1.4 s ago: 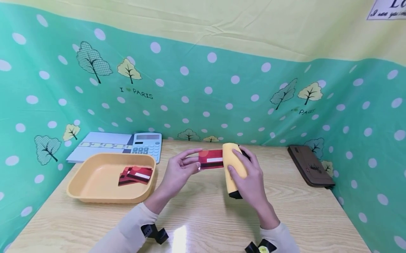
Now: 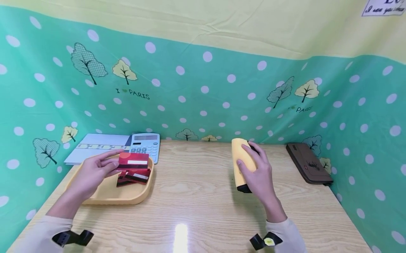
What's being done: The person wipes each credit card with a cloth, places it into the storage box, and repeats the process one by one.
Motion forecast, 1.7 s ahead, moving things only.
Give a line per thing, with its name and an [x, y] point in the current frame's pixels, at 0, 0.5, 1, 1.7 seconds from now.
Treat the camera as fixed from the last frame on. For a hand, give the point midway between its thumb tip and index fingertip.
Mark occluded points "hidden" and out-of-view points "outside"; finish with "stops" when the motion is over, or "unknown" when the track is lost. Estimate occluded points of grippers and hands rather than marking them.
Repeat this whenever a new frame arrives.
red credit card: [133, 161] [130, 170] [134, 169] [136, 173]
left hand: [116, 156] [114, 166] [119, 166] [117, 164]

